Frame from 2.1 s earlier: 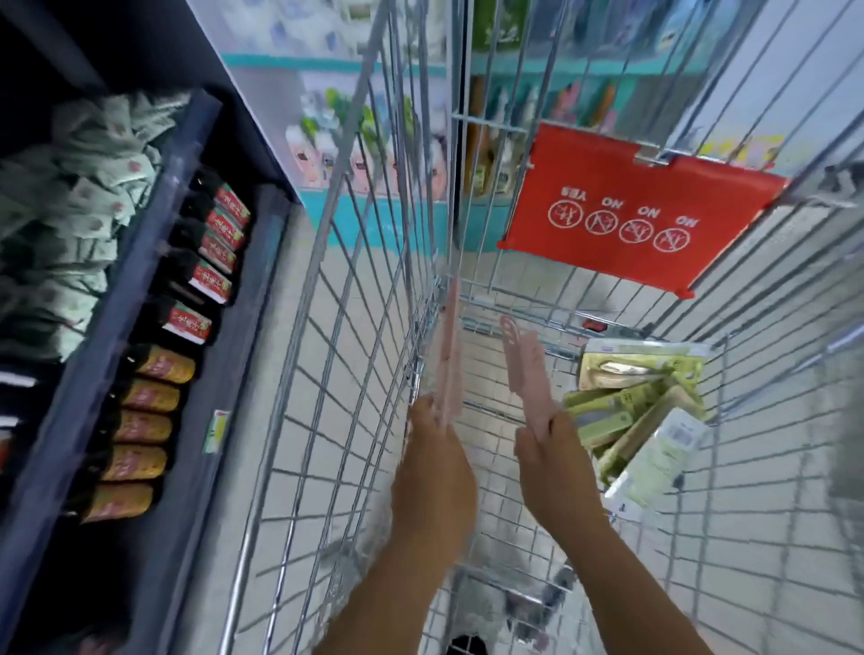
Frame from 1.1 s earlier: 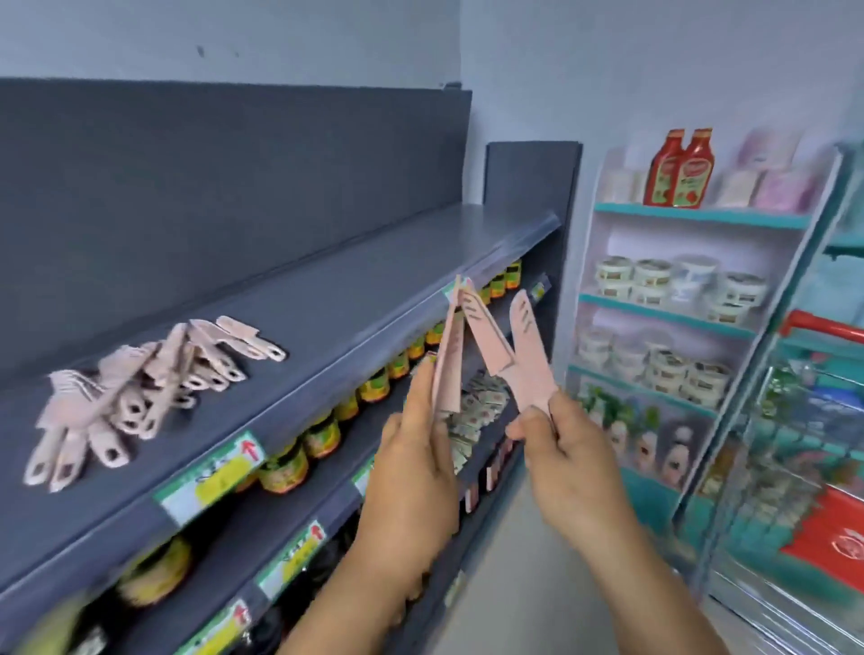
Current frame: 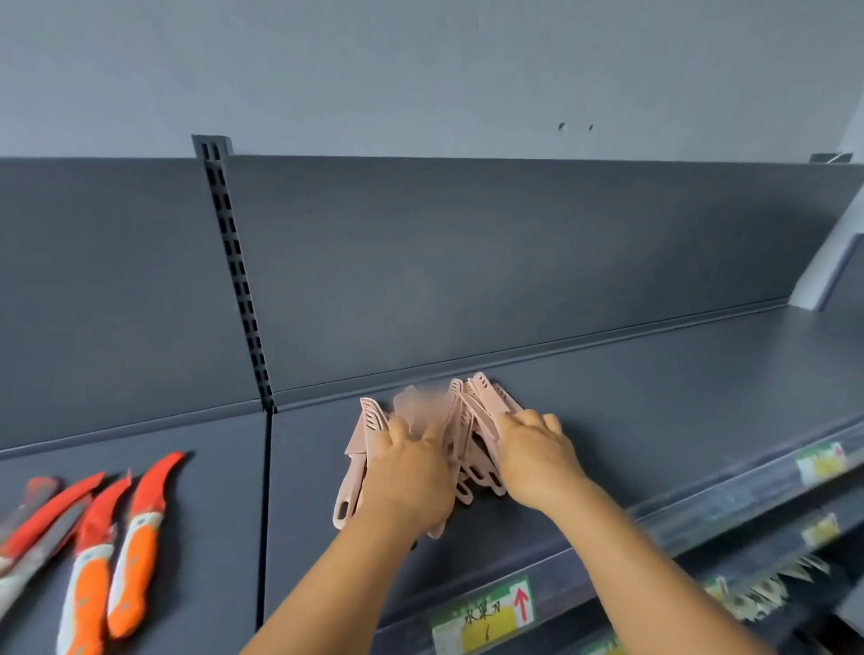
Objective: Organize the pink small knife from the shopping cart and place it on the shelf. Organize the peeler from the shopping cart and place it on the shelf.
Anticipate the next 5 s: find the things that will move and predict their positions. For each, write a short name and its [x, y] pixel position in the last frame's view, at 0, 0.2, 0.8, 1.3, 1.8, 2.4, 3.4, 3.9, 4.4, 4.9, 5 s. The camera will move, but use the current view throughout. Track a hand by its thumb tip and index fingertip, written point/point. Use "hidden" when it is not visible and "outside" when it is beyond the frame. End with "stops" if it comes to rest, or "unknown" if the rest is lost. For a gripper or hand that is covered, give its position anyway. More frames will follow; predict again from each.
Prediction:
bunch of pink sheathed knives: [491, 408] [494, 415] [511, 435] [511, 435] hidden hidden hidden hidden hidden hidden hidden
beige peeler on yellow card: hidden hidden [557, 442] outside hidden hidden hidden hidden hidden hidden hidden
left hand: [448, 460]/[435, 411] [457, 457]/[449, 426] [565, 586]/[549, 516] outside unknown
right hand: [513, 452]/[500, 410] [504, 444]/[497, 414] [603, 573]/[622, 504] outside unknown

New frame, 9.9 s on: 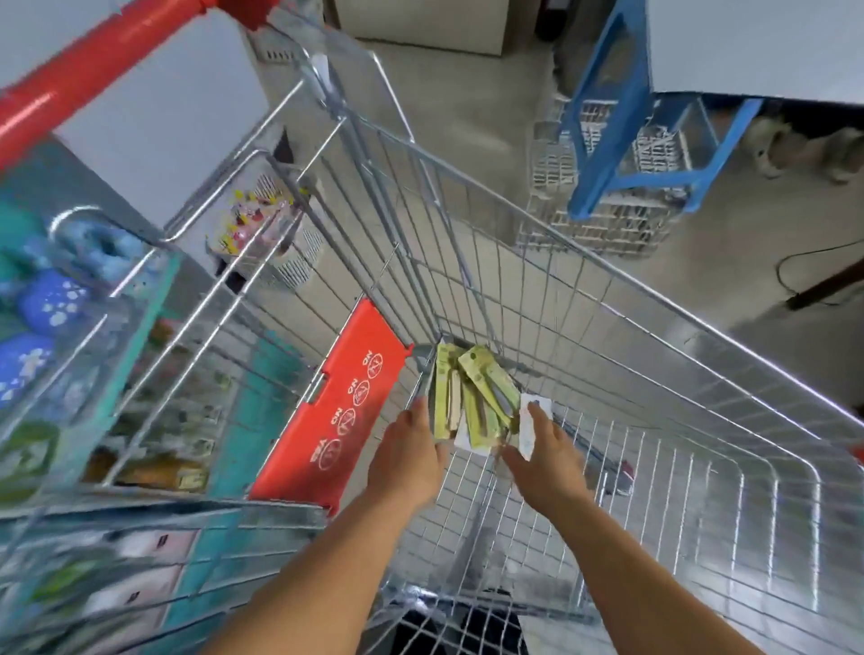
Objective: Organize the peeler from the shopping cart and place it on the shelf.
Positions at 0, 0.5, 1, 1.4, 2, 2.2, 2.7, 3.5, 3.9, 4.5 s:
bunch of carded peelers, beige on top: [447, 392] [447, 392] [442, 380] [449, 387] [438, 401] [432, 405] [425, 369] hidden hidden hidden
bunch of carded peelers, white back on top: [533, 425] [533, 434] [507, 404] [503, 410] [496, 428] [500, 436] [515, 430] hidden hidden hidden
left hand: [444, 436]/[423, 391] [459, 411]/[434, 377] [445, 410]/[437, 408] [444, 411]/[435, 398] [431, 432]/[419, 411] [426, 443]/[414, 421] [416, 460]/[380, 394] unknown
right hand: [508, 442]/[532, 398] [502, 434]/[542, 411] [488, 413]/[526, 378] [491, 408]/[524, 377] [476, 431]/[497, 406] [482, 423]/[500, 412] [507, 418]/[517, 404] unknown

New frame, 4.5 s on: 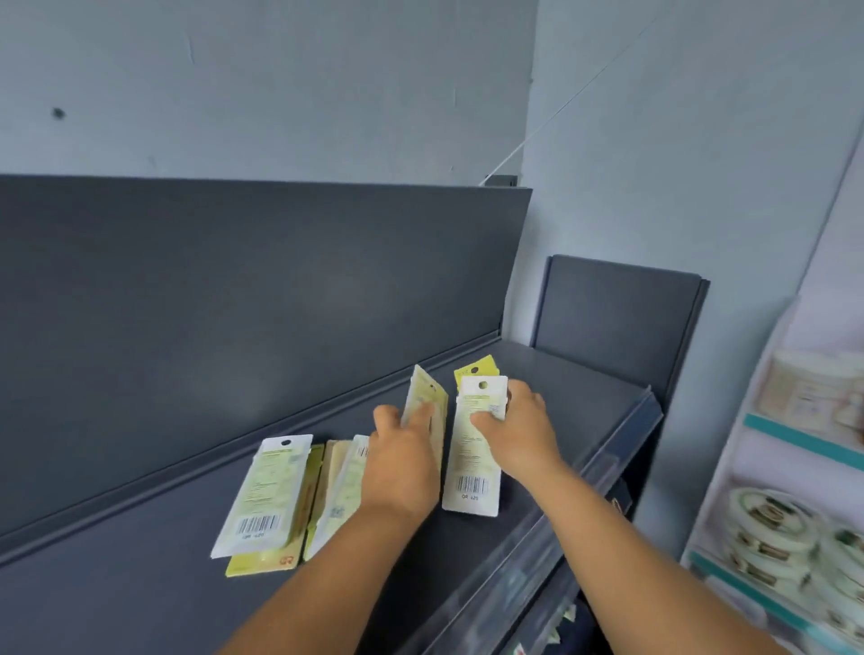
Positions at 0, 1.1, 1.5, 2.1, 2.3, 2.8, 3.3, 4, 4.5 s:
bunch of carded peelers, beige on top: [427, 416] [420, 445] stops
bunch of carded peelers, white back on top: [475, 439] [483, 468] stops
left hand: [419, 447]/[431, 404] [728, 573]/[699, 502] outside unknown
right hand: [479, 411]/[497, 385] [740, 579]/[772, 538] outside unknown

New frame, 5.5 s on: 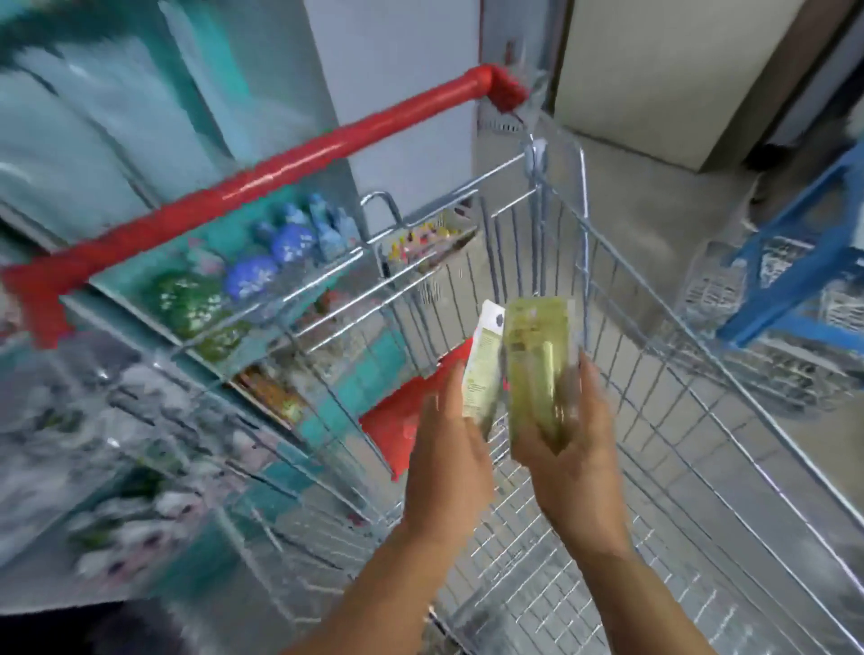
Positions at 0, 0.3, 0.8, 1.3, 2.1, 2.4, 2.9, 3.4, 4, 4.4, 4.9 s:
green peeler on yellow card: [483, 365] [230, 305] hidden hidden hidden hidden hidden hidden hidden hidden hidden
green peeler on yellow card: [540, 371] [274, 331] hidden hidden hidden hidden hidden hidden hidden hidden hidden
left hand: [465, 416]/[460, 352] [145, 447]/[79, 314] unknown
right hand: [514, 416]/[573, 348] [232, 437]/[235, 301] unknown

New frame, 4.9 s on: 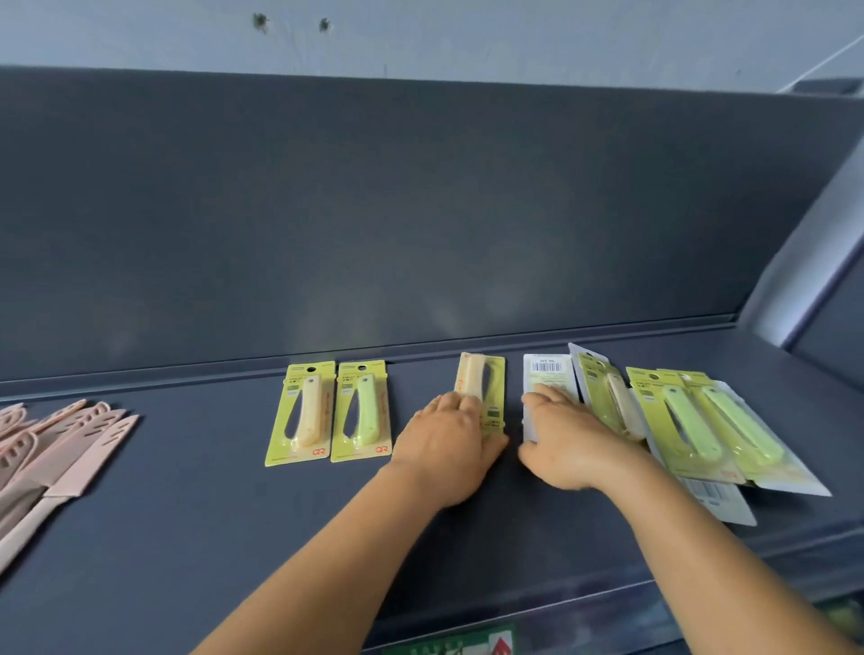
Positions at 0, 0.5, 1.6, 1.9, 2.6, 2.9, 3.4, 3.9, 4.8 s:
beige peeler on yellow card: [479, 392] [490, 383] [423, 393] [421, 393] [410, 393] [423, 391] [411, 392] [408, 391] [430, 398]
green peeler on yellow card: [549, 396] [560, 386] [548, 382] [529, 361] [494, 351] [485, 396] [455, 394] [452, 390] [480, 390]
bunch of carded peelers, beige on top: [607, 398] [607, 398] [607, 398] [607, 398] [607, 398] [607, 398] [607, 398] [607, 398] [630, 379]
left hand: [504, 433]/[476, 403] [470, 415]/[460, 390] [463, 433]/[448, 378] [458, 428]/[446, 380] [492, 365]/[492, 365] [441, 413]/[437, 379] [442, 410]/[435, 373] [438, 408]/[435, 377] [597, 388]/[592, 380]
right hand: [518, 433]/[520, 394] [512, 422]/[528, 384] [482, 398]/[490, 368] [553, 404]/[543, 370] [501, 347]/[531, 295] [492, 377]/[490, 354] [468, 377]/[460, 353] [464, 400]/[449, 365] [612, 436]/[604, 381]

